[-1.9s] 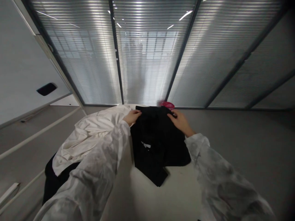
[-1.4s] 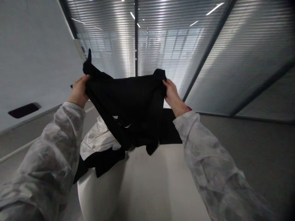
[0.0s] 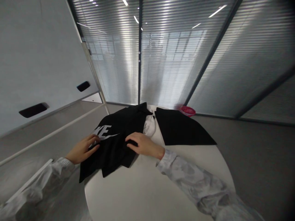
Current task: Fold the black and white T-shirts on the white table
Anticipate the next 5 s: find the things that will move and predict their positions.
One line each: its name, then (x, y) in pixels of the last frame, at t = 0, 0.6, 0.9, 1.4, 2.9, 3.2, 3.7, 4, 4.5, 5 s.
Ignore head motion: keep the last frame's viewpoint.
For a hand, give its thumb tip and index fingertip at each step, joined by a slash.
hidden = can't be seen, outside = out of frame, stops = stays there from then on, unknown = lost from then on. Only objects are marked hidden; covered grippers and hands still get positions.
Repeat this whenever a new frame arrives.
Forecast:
black T-shirt with white Nike logo: (118, 135) (86, 167) stops
black T-shirt with pink lettering: (182, 129) (182, 135) (182, 145) (187, 141) (192, 171) (188, 173) (149, 135) (123, 123) (124, 137) (116, 138)
left hand: (99, 146)/(102, 143) (138, 136)/(138, 133) (160, 128)/(156, 122) (170, 116)/(167, 116) (164, 120)/(162, 123) (168, 140)/(164, 135) unknown
right hand: (128, 144)/(126, 141) (175, 139)/(175, 141) (181, 140)/(183, 141) (202, 125)/(204, 126) (217, 131)/(219, 134) (199, 142)/(202, 141) (191, 88)/(183, 87) (143, 81)/(145, 83) (143, 130)/(144, 128) (137, 143)/(138, 144)

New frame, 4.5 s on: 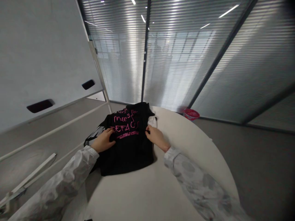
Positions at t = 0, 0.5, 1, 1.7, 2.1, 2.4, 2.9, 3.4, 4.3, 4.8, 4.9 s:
black T-shirt with pink lettering: (127, 138) (119, 139) (122, 140) (120, 138) (121, 136) (123, 139) (125, 138) (118, 137) stops
left hand: (114, 140)/(116, 134) (92, 134)/(95, 131) (117, 150)/(118, 139) (134, 155)/(138, 148) (132, 151)/(136, 148) (142, 158)/(140, 151) (120, 141)/(121, 137) (134, 154)/(137, 143) (157, 167)/(157, 151) (152, 173)/(152, 151) (153, 172)/(152, 150)
right hand: (146, 132)/(147, 130) (139, 145)/(140, 146) (147, 137)/(144, 135) (139, 116)/(138, 114) (152, 113)/(155, 113) (166, 133)/(165, 129) (172, 139)/(171, 135) (173, 145)/(174, 136) (173, 163)/(171, 148) (171, 168)/(171, 150) (170, 168)/(171, 150)

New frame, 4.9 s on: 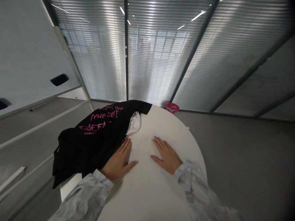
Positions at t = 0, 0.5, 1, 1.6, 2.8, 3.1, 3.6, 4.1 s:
left hand: (135, 162)/(134, 142) (139, 169)/(136, 146) (139, 169)/(136, 145) unknown
right hand: (152, 156)/(152, 140) (152, 162)/(153, 143) (151, 162)/(153, 143) (152, 162)/(153, 143) (152, 162)/(153, 143) (151, 162)/(153, 143) (152, 162)/(153, 143) (156, 139)/(154, 131)

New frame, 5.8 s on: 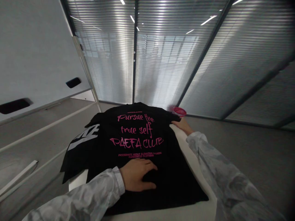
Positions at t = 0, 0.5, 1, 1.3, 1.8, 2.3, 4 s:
black T-shirt with pink lettering: (139, 152) (139, 154) (145, 157) stops
left hand: (157, 192)/(159, 173) (155, 196)/(155, 191) (150, 178)/(154, 165) (129, 131)/(128, 122) (118, 125)/(115, 119) (117, 110)/(115, 109) (98, 113)/(94, 115)

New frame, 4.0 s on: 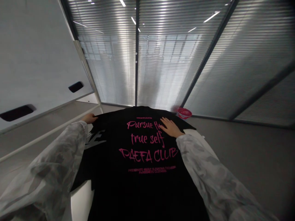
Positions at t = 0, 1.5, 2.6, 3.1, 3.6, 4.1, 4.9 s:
black T-shirt with pink lettering: (148, 163) (143, 166) (149, 167) (149, 165) (151, 164) (157, 164) (155, 167)
left hand: (101, 118)/(97, 119) (118, 151)/(118, 148) (139, 190)/(145, 178) (144, 202)/(145, 166) (144, 194)/(145, 164) (143, 190)/(146, 164) (145, 159)/(144, 150)
right hand: (160, 127)/(160, 120) (143, 113)/(145, 111) (149, 116)/(151, 111) (140, 125)/(139, 118) (145, 121)/(149, 115) (175, 122)/(180, 120) (163, 120)/(159, 114)

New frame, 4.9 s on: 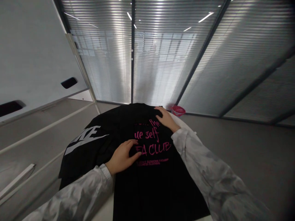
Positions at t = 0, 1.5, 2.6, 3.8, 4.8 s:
black T-shirt with pink lettering: (150, 160) (151, 159) (147, 163) (142, 159) (143, 160)
left hand: (140, 152)/(140, 144) (142, 105)/(139, 107) (139, 111)/(136, 110) (137, 114)/(134, 109) (136, 113)/(133, 110)
right hand: (158, 116)/(154, 110) (155, 131)/(157, 127) (182, 173)/(179, 168) (154, 115)/(155, 111) (153, 131)/(153, 121)

